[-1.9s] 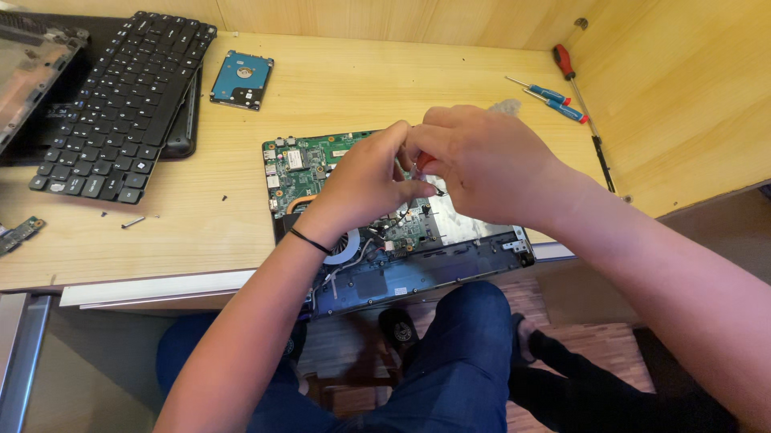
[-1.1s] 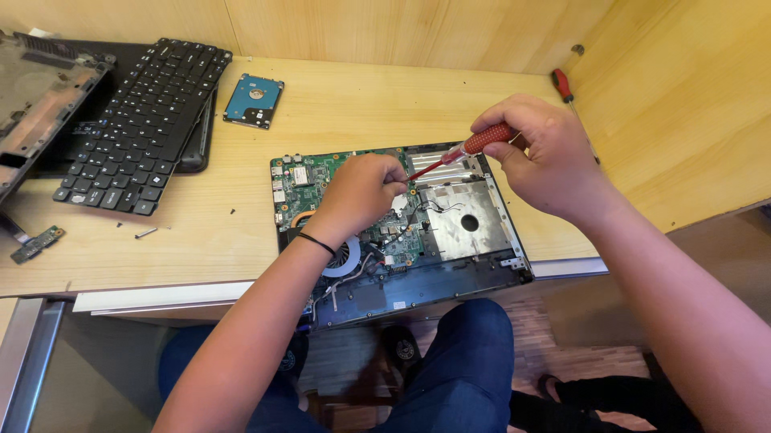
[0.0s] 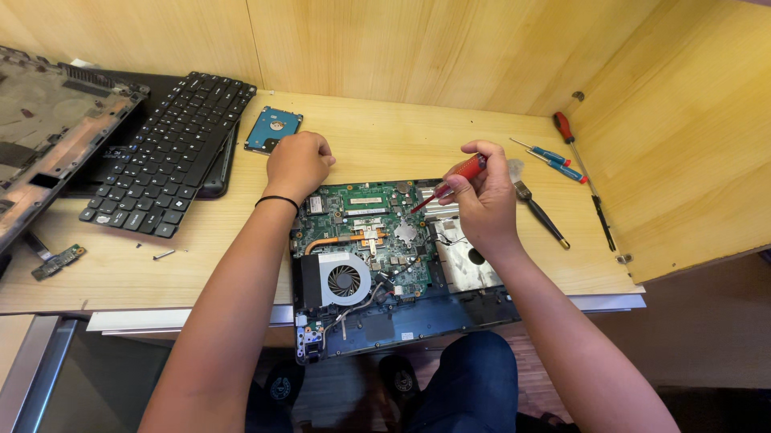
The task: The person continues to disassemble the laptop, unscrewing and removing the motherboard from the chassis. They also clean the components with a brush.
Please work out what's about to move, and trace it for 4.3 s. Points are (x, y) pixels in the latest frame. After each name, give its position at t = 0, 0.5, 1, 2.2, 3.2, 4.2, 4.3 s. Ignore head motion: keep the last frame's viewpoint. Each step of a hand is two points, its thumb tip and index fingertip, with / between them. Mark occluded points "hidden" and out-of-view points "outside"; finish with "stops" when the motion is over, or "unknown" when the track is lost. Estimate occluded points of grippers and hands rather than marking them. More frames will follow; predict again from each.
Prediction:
red screwdriver with clear neck and red shaft: (448, 185) (441, 181) (434, 181) (412, 203) (401, 183) (418, 187) (418, 184)
left hand: (329, 161)/(328, 161) (387, 205)/(392, 201) (388, 214)/(392, 212) (361, 208)/(375, 194) (417, 203)/(416, 188) (414, 195)/(428, 185) (416, 200)/(421, 191)
right hand: (451, 174)/(465, 151) (441, 170)/(452, 148) (430, 169)/(441, 148) (437, 192)/(429, 201) (453, 192)/(420, 173) (453, 182)/(434, 176) (447, 178)/(432, 179)

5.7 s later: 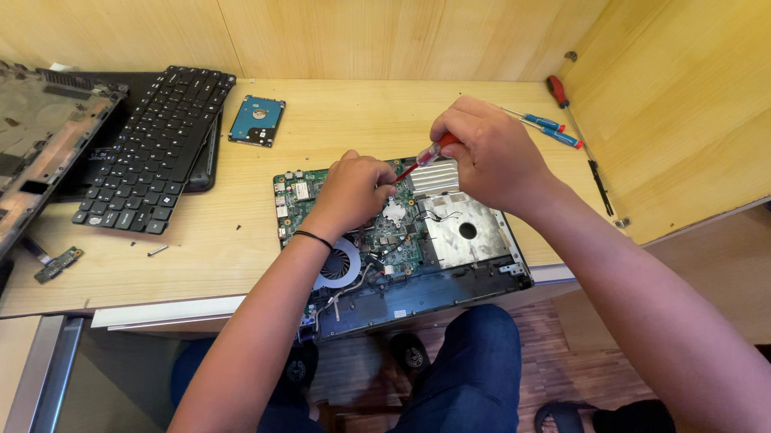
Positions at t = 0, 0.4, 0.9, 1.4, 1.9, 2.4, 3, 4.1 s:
red screwdriver with clear neck and red shaft: (428, 155) (530, 150) (575, 170) stops
left hand: (392, 193)/(392, 189) (342, 154)/(341, 150) (305, 148)/(315, 153) (399, 222)/(403, 199) (383, 214)/(388, 208) (397, 207)/(388, 207) (387, 216)/(395, 199) (376, 199)/(391, 202)
right hand: (437, 144)/(439, 144) (547, 154)/(550, 142) (596, 181)/(597, 174) (592, 178)/(593, 174) stops

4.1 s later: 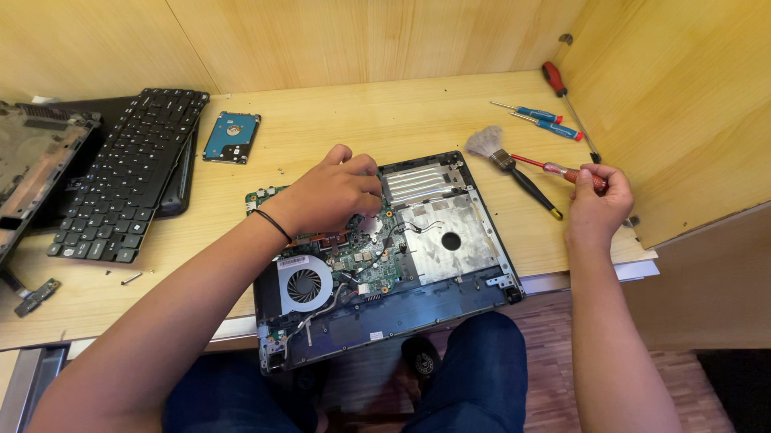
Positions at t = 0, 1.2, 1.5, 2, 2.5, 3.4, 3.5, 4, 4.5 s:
red screwdriver with clear neck and red shaft: (555, 170) (556, 171) (553, 169) (547, 173) (543, 175) (502, 174) stops
black-handled paintbrush: (511, 168) (511, 168) (511, 168) (511, 168) (511, 168) (509, 156) (507, 156) (462, 173) (383, 212)
small silver metal plate: (369, 223) (333, 148) stops
left hand: (349, 212)/(364, 215) (309, 148)/(318, 153) (314, 151)/(316, 145) (638, 229)/(617, 228) outside outside outside (206, 278)/(220, 281) (214, 276)/(230, 276)
right hand: (584, 170)/(585, 169) (585, 171)/(586, 169) (582, 171)/(584, 167) (582, 171)/(583, 169) (566, 180)/(570, 169) (540, 170)/(547, 175) (538, 163)/(539, 168) (453, 174)/(445, 169) (373, 226)/(365, 223)

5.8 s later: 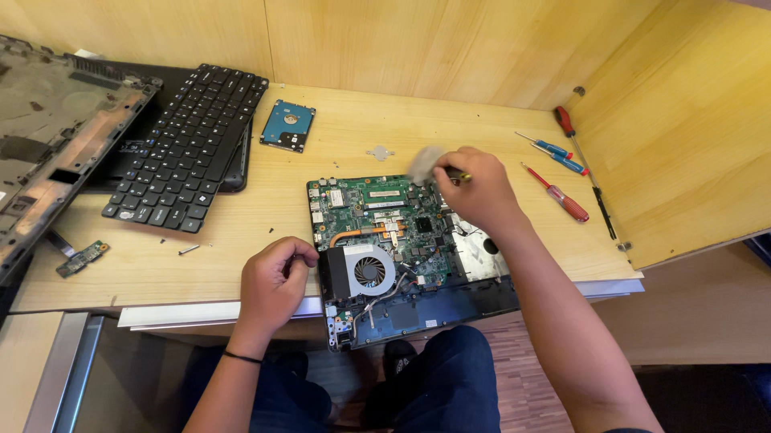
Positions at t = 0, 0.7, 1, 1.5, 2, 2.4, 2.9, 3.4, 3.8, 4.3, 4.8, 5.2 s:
red screwdriver with clear neck and red shaft: (558, 195) (558, 195) (558, 195) (558, 195) (558, 195) (558, 195) (558, 195) (558, 195) (558, 195) (591, 183) (595, 183) (598, 190)
black-handled paintbrush: (442, 171) (365, 172) (349, 177) (344, 207) (349, 262) (526, 171) (555, 200) (554, 199) (544, 197) stops
left hand: (297, 259)/(314, 261) (300, 258)/(318, 260) (300, 257)/(316, 259) (276, 255)/(289, 258) (271, 252)/(283, 250) (317, 286)/(326, 257) (337, 309)/(337, 253) (337, 305)/(329, 262) (338, 303)/(328, 264) (339, 302)/(329, 267) (341, 302)/(336, 265) (340, 303)/(340, 253)
right hand: (437, 172)/(435, 169) (361, 175)/(357, 174) (347, 180)/(344, 177) (338, 211)/(333, 216) (340, 276)/(337, 282) (526, 182)/(521, 176) (545, 228)/(548, 203) (544, 227)/(547, 203) (544, 225)/(553, 199) (590, 211)/(594, 193) (594, 205)/(601, 195) (583, 209)/(596, 198)

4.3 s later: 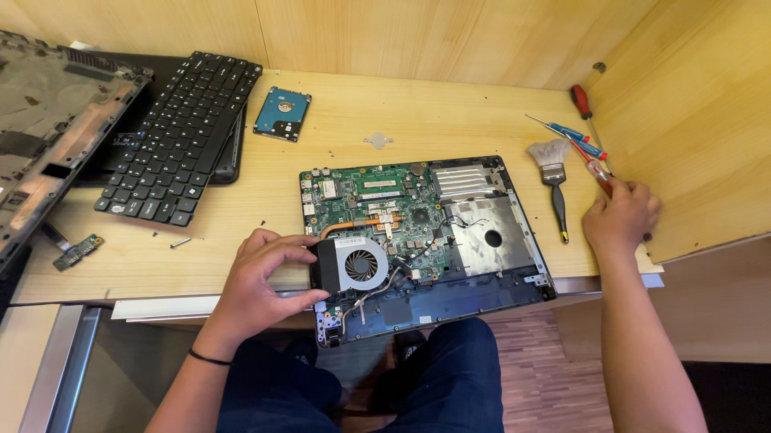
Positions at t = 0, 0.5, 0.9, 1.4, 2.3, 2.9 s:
red screwdriver with clear neck and red shaft: (599, 172) (603, 172) (610, 178) (619, 186) (555, 227) (243, 183)
left hand: (325, 297)/(314, 262) (327, 297)/(322, 260) (328, 298)/(327, 248) (326, 306)/(325, 256) (289, 251)/(291, 244) (299, 258)/(297, 245)
right hand: (604, 200)/(609, 181) (608, 194)/(617, 183) (597, 198)/(612, 186) (631, 198)/(634, 191) (603, 196)/(619, 193) (373, 161)/(391, 134)

